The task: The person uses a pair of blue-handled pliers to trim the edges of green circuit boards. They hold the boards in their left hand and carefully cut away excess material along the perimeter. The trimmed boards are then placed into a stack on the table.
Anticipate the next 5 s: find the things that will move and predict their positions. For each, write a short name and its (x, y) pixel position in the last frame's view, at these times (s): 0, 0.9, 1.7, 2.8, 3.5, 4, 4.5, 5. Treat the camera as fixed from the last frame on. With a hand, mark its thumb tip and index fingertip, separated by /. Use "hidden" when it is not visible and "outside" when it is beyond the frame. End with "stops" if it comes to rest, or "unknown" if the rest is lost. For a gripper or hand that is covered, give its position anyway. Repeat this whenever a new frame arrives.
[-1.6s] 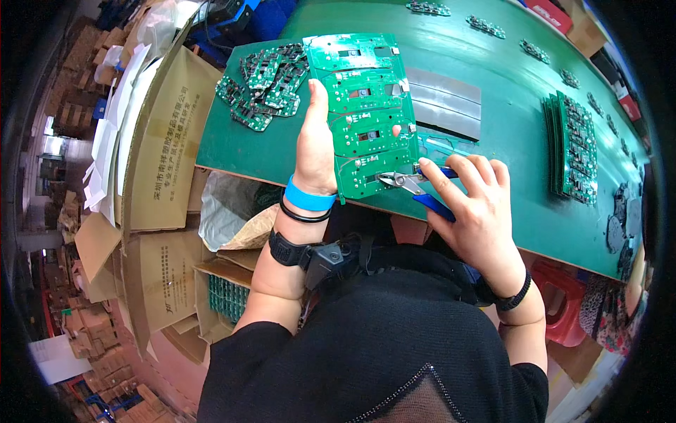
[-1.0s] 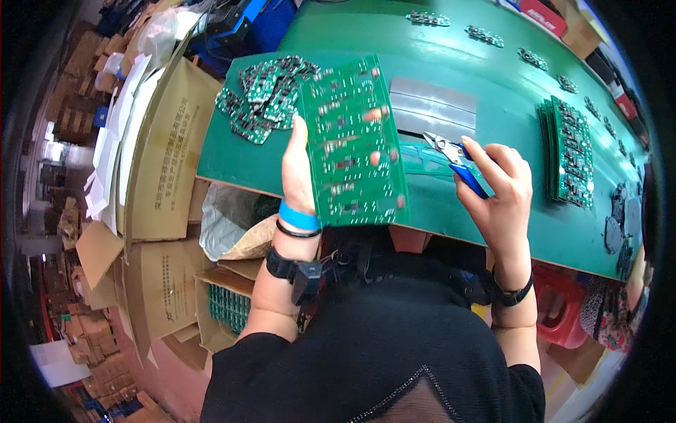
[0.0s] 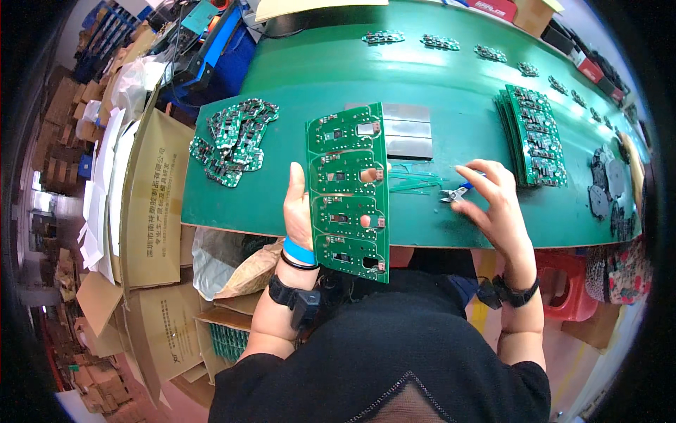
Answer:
green circuit board panel: (349, 190) (352, 195) (319, 141) (388, 104) (392, 113) (385, 93) (379, 108) (383, 117)
thin green edge strip: hidden hidden hidden hidden hidden (387, 126) (389, 142) (382, 172)
left hand: (292, 161)/(354, 147) (291, 165)/(353, 150) (277, 126)/(314, 106) (382, 96)/(378, 86) (387, 108)/(383, 102) (385, 82)/(385, 74) (371, 79)/(369, 89) (379, 77)/(378, 95)
right hand: (458, 203)/(462, 168) (401, 167)/(398, 163) (388, 201)/(380, 150) (418, 100)/(423, 90) (423, 112)/(429, 106) (418, 84)/(424, 51) (444, 137)/(449, 134) (430, 125)/(415, 108)

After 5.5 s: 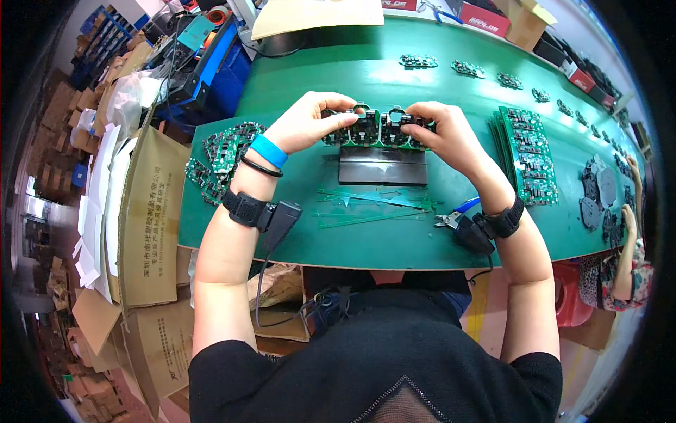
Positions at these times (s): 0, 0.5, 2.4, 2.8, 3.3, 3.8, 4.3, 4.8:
small green circuit board: hidden hidden (385, 70) (283, 68) (291, 62) stops
pair of small green circuit boards: hidden hidden (460, 173) (468, 193) (472, 192) (389, 140) (232, 149) hidden
thin green edge strip: hidden hidden (386, 150) (382, 152) (381, 175) (378, 187) stops
left hand: (356, 122)/(362, 112) (360, 96)/(359, 100) (390, 75)/(388, 63) (274, 67)/(264, 66) (333, 60)/(331, 61) (393, 158)/(388, 121) (246, 157)/(226, 140) (333, 168)/(330, 153)
right hand: (404, 127)/(407, 117) (396, 103)/(399, 96) (449, 135)/(445, 129) (433, 159)/(439, 148) (441, 170)/(443, 165) (435, 149)/(438, 115) (526, 171)/(551, 134) (523, 181)/(553, 138)

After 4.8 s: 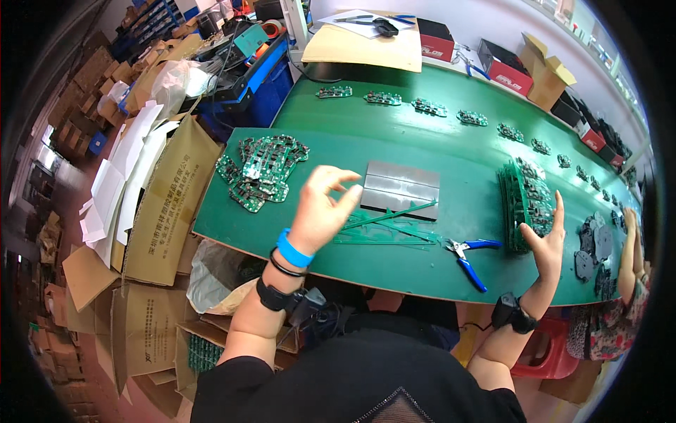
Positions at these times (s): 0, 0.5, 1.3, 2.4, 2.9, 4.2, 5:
blue-handled cutting pliers: (463, 251) (463, 251) (407, 209) (404, 209) (403, 209) (416, 221) (386, 226)
green circuit board panel: (534, 201) (379, 213) (359, 232) (364, 235) (364, 236) (344, 226) (353, 224)
left hand: (359, 191)/(358, 178) (355, 197)/(372, 191) (333, 217)/(351, 198) (341, 222)/(357, 203) (342, 225)/(356, 204) (304, 203)/(349, 194) (322, 204)/(344, 191)
right hand: (523, 226)/(554, 190) (455, 274)/(478, 219) (422, 237)/(422, 192) (420, 236)/(418, 191) (423, 238)/(416, 191) (426, 242)/(428, 204) (407, 249)/(401, 206)

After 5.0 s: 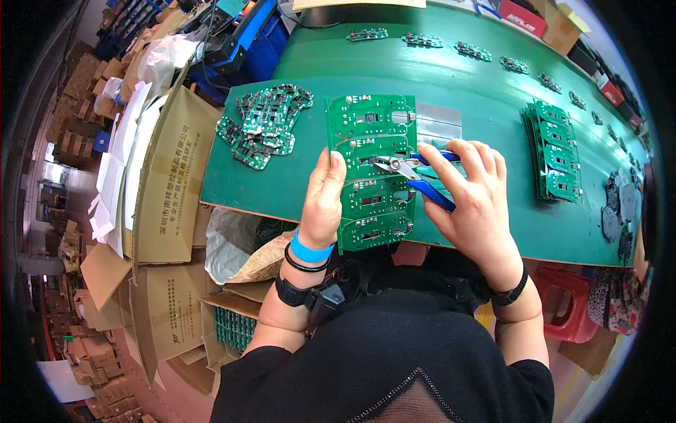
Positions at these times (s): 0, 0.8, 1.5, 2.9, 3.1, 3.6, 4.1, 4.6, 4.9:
blue-handled cutting pliers: (410, 171) (409, 171) (424, 167) (399, 187) (398, 185) (427, 165) (428, 189) (401, 209) (399, 210)
green circuit board panel: (372, 171) (370, 172) (358, 179) (356, 158) (356, 157) (359, 177) (355, 155) (348, 151) (346, 151)
left hand: (333, 151)/(358, 134) (344, 153)/(358, 135) (319, 154)/(363, 139) (325, 134)/(337, 113) (325, 137)/(336, 116) (323, 150)/(367, 136) (314, 133)/(338, 116) (315, 125)/(329, 108) (315, 124)/(329, 106)
right hand: (435, 198)/(425, 147) (431, 199)/(421, 152) (438, 188)/(435, 148) (426, 213)/(411, 168) (424, 209)/(412, 167) (444, 188)/(441, 149) (451, 214)/(445, 168) (428, 231)/(412, 189) (428, 230)/(412, 187)

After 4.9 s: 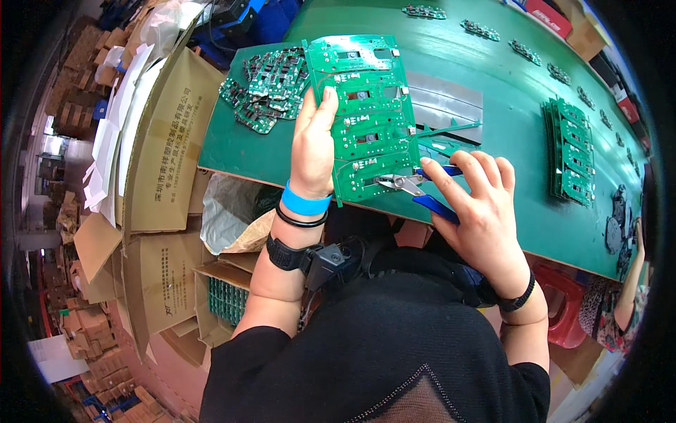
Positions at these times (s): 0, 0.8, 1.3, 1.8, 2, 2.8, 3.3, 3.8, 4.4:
blue-handled cutting pliers: (414, 187) (413, 184) (413, 183) (412, 183) (412, 183) (414, 183) (432, 171) (443, 150) (503, 191)
green circuit board panel: (362, 118) (359, 113) (357, 114) (353, 111) (352, 111) (353, 114) (348, 116) (377, 157) (426, 181)
left hand: (331, 86)/(347, 70) (321, 83)/(342, 65) (320, 83)/(339, 64) (315, 83)/(330, 62) (314, 83)/(330, 61) (315, 84)/(334, 64) (302, 91)/(325, 71) (342, 123)/(393, 113) (389, 132)/(440, 139)
right hand: (441, 212)/(431, 165) (442, 210)/(428, 159) (443, 209)/(428, 158) (440, 211)/(427, 159) (439, 212)/(426, 160) (442, 213)/(424, 162) (450, 195)/(447, 151) (455, 177)/(461, 134) (487, 198)/(497, 164)

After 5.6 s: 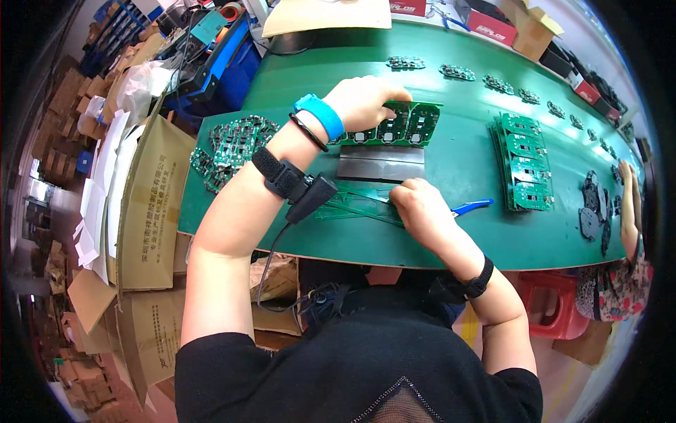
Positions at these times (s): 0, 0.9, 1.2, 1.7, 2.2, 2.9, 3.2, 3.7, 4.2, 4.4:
green circuit board panel: (386, 125) (384, 120) (383, 115) (366, 110) (378, 129) (379, 124) hidden hidden hidden hidden
small green circuit board: hidden hidden hidden hidden hidden hidden (366, 111) (376, 61) (377, 68) (377, 68)
small green circuit board: hidden hidden hidden hidden hidden hidden (338, 115) (368, 80) (330, 65) (331, 68)
pair of small green circuit boards: hidden hidden hidden hidden hidden hidden (408, 130) (439, 170) (437, 181) (438, 180)
left hand: (392, 115)/(406, 99) (400, 96)/(400, 92) (398, 86)/(399, 83) (373, 75)/(379, 78) (366, 117)/(372, 111) (363, 113)/(365, 105) (361, 87)/(360, 89) (365, 54)/(360, 55) (314, 39)/(321, 51) (314, 43)/(312, 50)
right hand: (398, 202)/(399, 205) (414, 187)/(413, 183) (434, 157)/(441, 140) (439, 161)/(423, 127) (406, 122)/(409, 114) (399, 115)/(403, 108) (397, 108)/(400, 108) (428, 143)/(427, 138) (427, 157)/(424, 151) (430, 153)/(426, 146)

